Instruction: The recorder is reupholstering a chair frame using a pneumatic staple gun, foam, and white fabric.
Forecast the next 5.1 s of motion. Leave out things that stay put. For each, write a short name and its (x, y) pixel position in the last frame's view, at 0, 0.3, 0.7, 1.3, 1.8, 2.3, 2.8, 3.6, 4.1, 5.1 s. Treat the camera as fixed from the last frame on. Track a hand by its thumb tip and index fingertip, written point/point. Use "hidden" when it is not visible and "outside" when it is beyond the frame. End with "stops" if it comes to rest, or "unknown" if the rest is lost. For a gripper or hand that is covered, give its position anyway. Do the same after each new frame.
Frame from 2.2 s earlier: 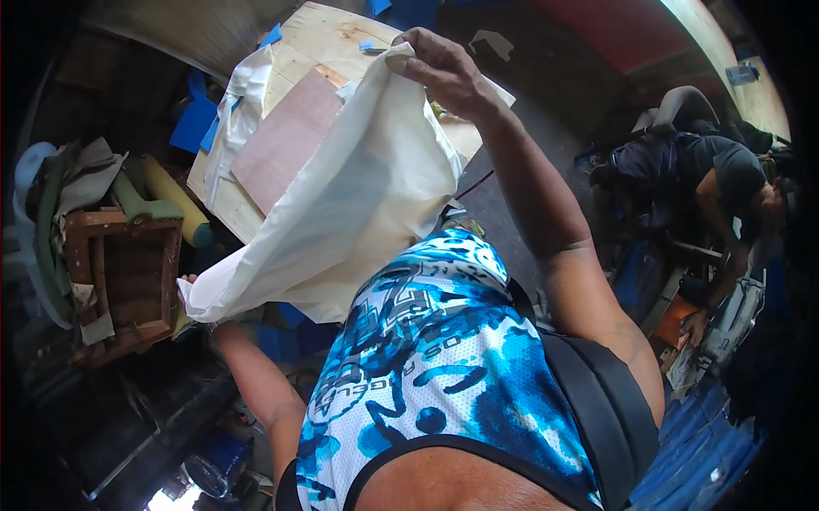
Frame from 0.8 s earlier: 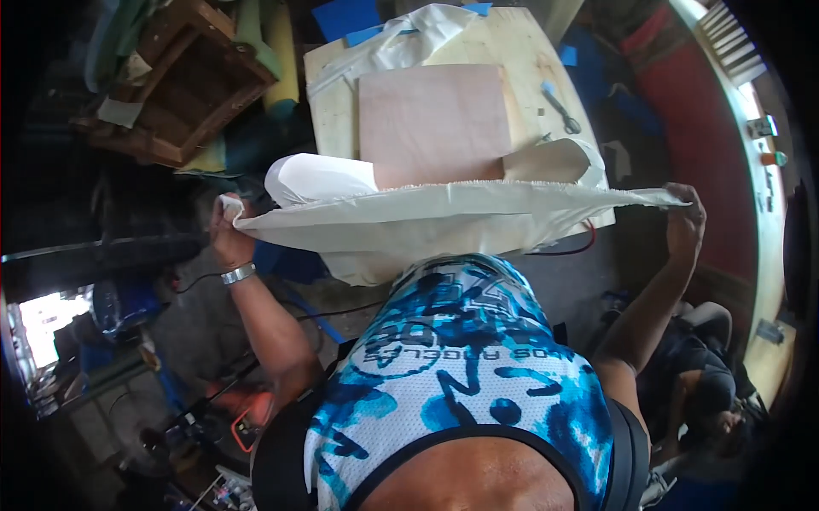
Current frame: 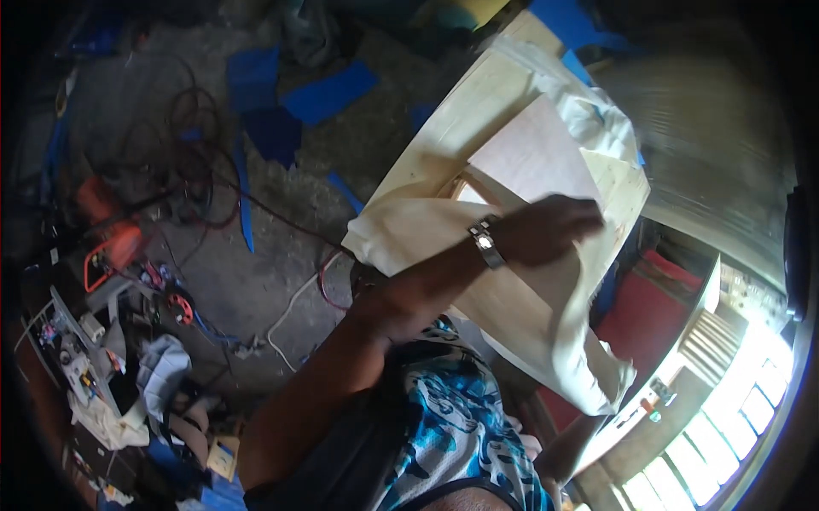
white fabric sheet: (518, 307) (465, 264) (527, 324) (524, 291) (530, 289) (563, 343) (577, 361) (564, 344) (549, 334) (565, 344)
left hand: (584, 241)/(597, 230) (619, 255)/(613, 251) (565, 219)/(582, 207) (495, 51)/(493, 74) (476, 43)/(474, 51) (532, 333)/(558, 327) (509, 295)/(535, 288) (516, 302)/(553, 286) (479, 231)/(521, 224) (478, 241)/(504, 218)
right hand: (632, 368)/(637, 357) (642, 371)/(645, 361) (625, 363)/(626, 352) (611, 336)/(613, 331) (605, 329)/(608, 323) (611, 347)/(614, 338) (593, 395)/(611, 398) (579, 378)/(589, 379) (583, 382)/(599, 375) (584, 387)/(597, 383)

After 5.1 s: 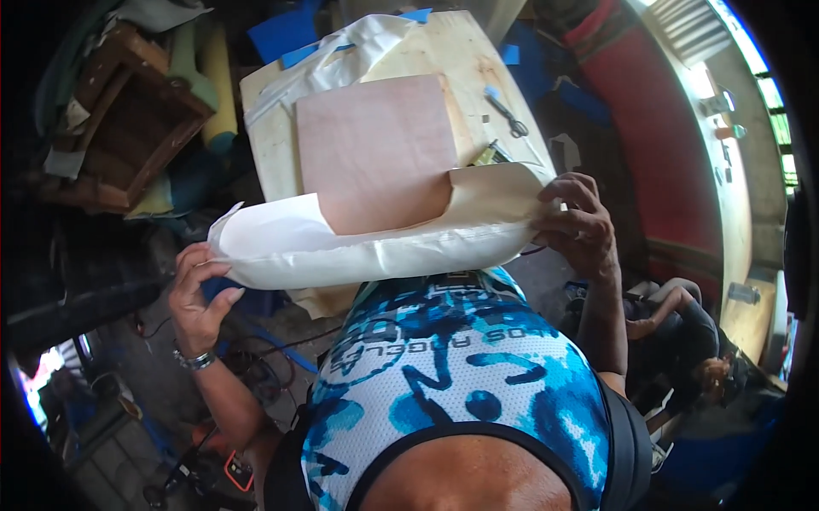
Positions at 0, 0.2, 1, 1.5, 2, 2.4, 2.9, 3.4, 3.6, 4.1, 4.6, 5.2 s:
white fabric sheet: (384, 259) (378, 258) (381, 268) (377, 270) (367, 270) (399, 258) (342, 283) (515, 225) (493, 229) (490, 216) (519, 184) (520, 177)
yellow pneumatic staple gun: (490, 155) (490, 155) (490, 155) (490, 155) (490, 155) (490, 155) (490, 155) (490, 155) (488, 175) (492, 171) (646, 272) (574, 231)
red air hose: (301, 342) (301, 342) (301, 342) hidden hidden hidden hidden hidden (535, 249) (529, 267) (517, 300) (510, 302)
left hand: (232, 292)/(223, 272) (240, 290)/(230, 269) (243, 294)/(238, 280) (234, 281)/(231, 279) (230, 272)/(225, 272) (226, 275)/(221, 276) (503, 317)/(516, 273) (449, 281)/(467, 268) (431, 299)/(443, 289) (439, 274)/(458, 256) (478, 207)/(506, 187) (483, 200)/(506, 181)
right hand: (537, 240)/(538, 222) (538, 238)/(541, 227) (540, 239)/(544, 232) (542, 228)/(549, 225) (546, 220)/(554, 217) (547, 224)/(555, 219) (541, 232)/(556, 230) (542, 184)/(540, 181) (501, 198)/(509, 187) (497, 183)/(504, 180) (636, 314)/(637, 277) (570, 264)/(565, 261)

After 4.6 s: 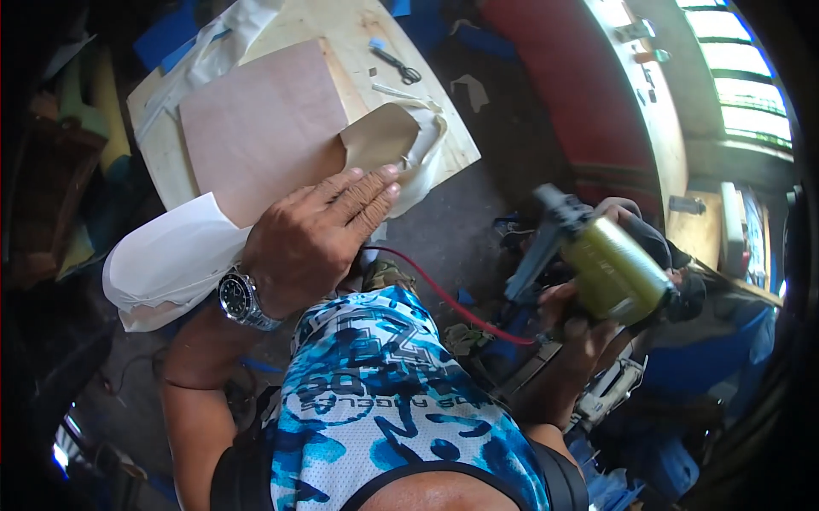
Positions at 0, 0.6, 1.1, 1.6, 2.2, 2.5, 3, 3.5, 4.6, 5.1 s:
white fabric sheet: (409, 185) (429, 172) (431, 169) (389, 195) (383, 206) (310, 234) (298, 246) (308, 241) stops
yellow pneumatic staple gun: (595, 268) (486, 229) (503, 245) (470, 240) (500, 251) (479, 237) (398, 320) (376, 357) (358, 389) (347, 397)
red air hose: (442, 294) (429, 297) (438, 321) (418, 307) (381, 289) hidden hidden hidden (334, 386) (328, 395)
left hand: (359, 229)/(391, 195) (364, 217)/(390, 185) (364, 222)/(387, 189) (347, 197)/(349, 180) (334, 207)/(337, 194) (196, 290)/(160, 280) (190, 284)/(166, 283) (206, 327)/(189, 326) (195, 322)/(175, 306) (198, 311)/(179, 294)
right hand: (585, 323)/(583, 270) (492, 287)/(488, 268) (497, 297)/(493, 274) (484, 291)/(468, 281) (503, 283)/(483, 279) (486, 252)/(478, 267) (411, 326)/(405, 331) (380, 366)/(377, 367) (358, 410)/(363, 390) (352, 417)/(358, 396)

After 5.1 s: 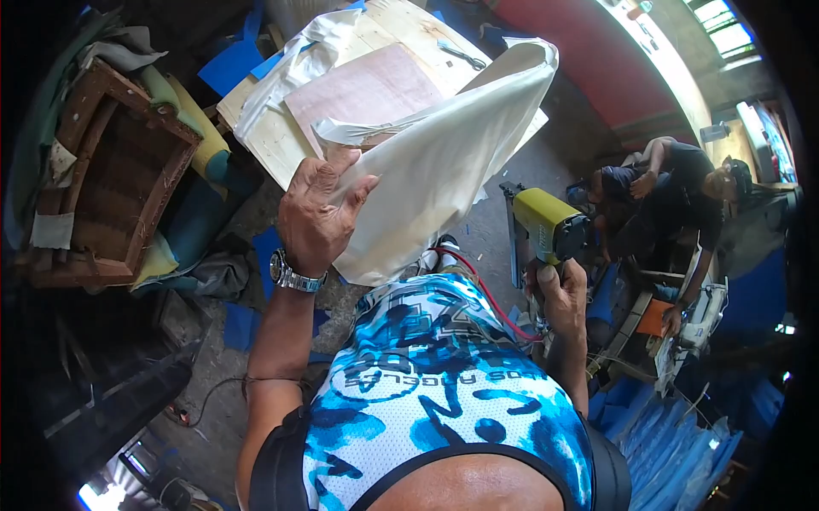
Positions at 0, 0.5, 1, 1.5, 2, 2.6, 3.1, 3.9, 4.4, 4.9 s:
white fabric sheet: (429, 179) (426, 177) (395, 202) (398, 207) (443, 152) (443, 152) (443, 152) (443, 152) (430, 169) (450, 165)
yellow pneumatic staple gun: (544, 233) (551, 224) (476, 171) (449, 155) (382, 208) (324, 218) (333, 220) (582, 196) (628, 164) (643, 154)
red air hose: (493, 300) (488, 292) (456, 279) (453, 281) (539, 259) (459, 288) (424, 285) (511, 267) (583, 251) (562, 231)
left hand: (369, 184)/(356, 155) (351, 155)/(347, 148) (353, 154)/(350, 153) (359, 154)/(355, 156) (319, 219)/(311, 198) (299, 213)/(323, 215) (311, 219)/(333, 221) (578, 232)/(575, 209) (443, 101)/(438, 95) (459, 110)/(449, 91)
right hand: (546, 271)/(535, 268) (557, 271)/(535, 263) (490, 215)/(474, 216) (460, 182)/(458, 204) (404, 263)/(407, 194) (516, 250)/(504, 253) (501, 268)/(484, 279) (550, 242)/(545, 217) (628, 205)/(623, 176) (645, 190)/(633, 158)

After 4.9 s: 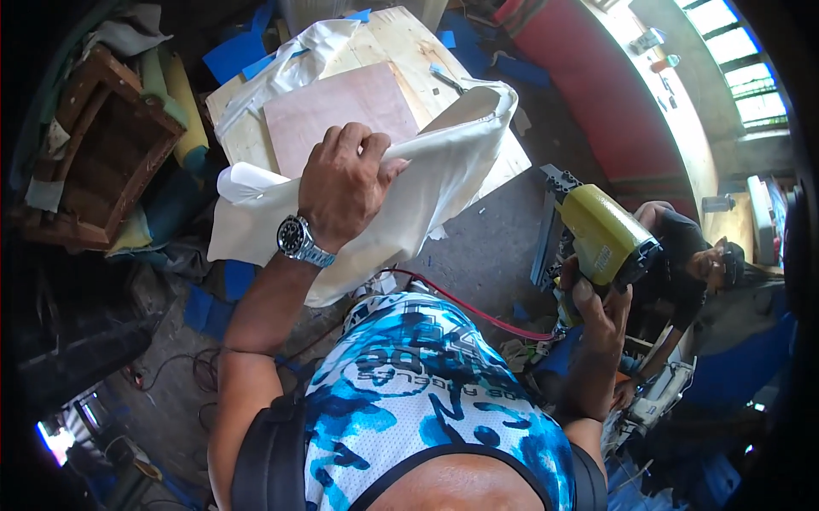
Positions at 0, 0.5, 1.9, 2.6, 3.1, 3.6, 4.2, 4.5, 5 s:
white fabric sheet: (409, 204) (413, 197) (413, 207) (407, 202) (400, 212) (388, 216) (391, 197) (391, 197) (357, 201)
partly upholstered wooden chair frame: (352, 118) (352, 118) (352, 118) (352, 118) (352, 118) (352, 118) (352, 118) (352, 118) (329, 115)
yellow pneumatic staple gun: (595, 243) (570, 175) (486, 139) (449, 156) (409, 163) (378, 174) (433, 283) (496, 327) (489, 348)
red air hose: (473, 310) (502, 309) (476, 304) (459, 311) (434, 321) (420, 324) (385, 289) (413, 293) (443, 302)
left hand: (394, 165)/(385, 145) (396, 141)/(384, 138) (407, 143)/(393, 116) (364, 212)/(352, 158) (338, 238)/(321, 184) (326, 236)/(311, 209) (317, 370)/(294, 351) (452, 272)/(422, 143) (339, 130)/(337, 114)
right hand: (582, 286)/(583, 244) (576, 206)/(572, 226) (484, 141)/(503, 178) (447, 162)/(484, 204) (407, 180)/(450, 223) (374, 192)/(419, 230) (430, 307)/(451, 301) (484, 334)/(488, 340) (478, 354)/(478, 362)

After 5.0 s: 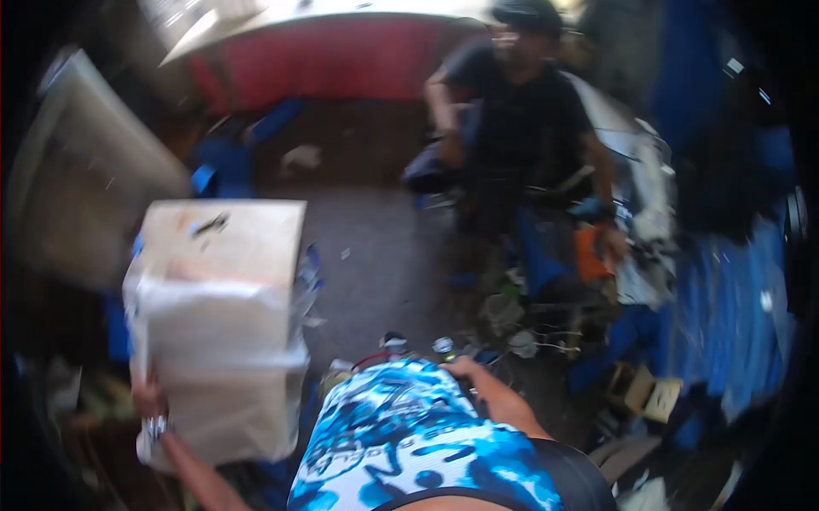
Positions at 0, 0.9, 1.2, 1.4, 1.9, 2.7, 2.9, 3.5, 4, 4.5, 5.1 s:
white fabric sheet: (224, 370) (217, 365) (219, 369) (230, 374) (236, 388) (255, 427) (244, 401) (170, 411) (192, 407) (220, 343) (256, 289)
partly upholstered wooden chair frame: (160, 345) (176, 298) (172, 297) (161, 349) (174, 339) (193, 374) (177, 352) (168, 324) (154, 388) (182, 347) (207, 343)
yellow pneumatic staple gun: (448, 351) (444, 333) (412, 320) (400, 312) (307, 263) (274, 255) (274, 255) hidden hidden hidden hidden
red air hose: (369, 359) hidden hidden hidden (295, 344) (327, 245) stops
left hand: (147, 372)/(143, 361) (159, 385)/(144, 386) (167, 387)/(153, 390) (168, 387)/(163, 402) (171, 419)/(162, 422) (203, 465)/(183, 464) (191, 437)/(173, 444) unknown
right hand: (438, 368)/(455, 367) (437, 350)/(454, 352) (411, 338)/(420, 327) (403, 328)/(405, 314) (322, 281)/(303, 264) (328, 300)/(326, 294) (348, 344)/(352, 337) (248, 304)/(245, 315) (165, 241)/(176, 241) (95, 278)/(93, 260) (146, 332)/(140, 326)

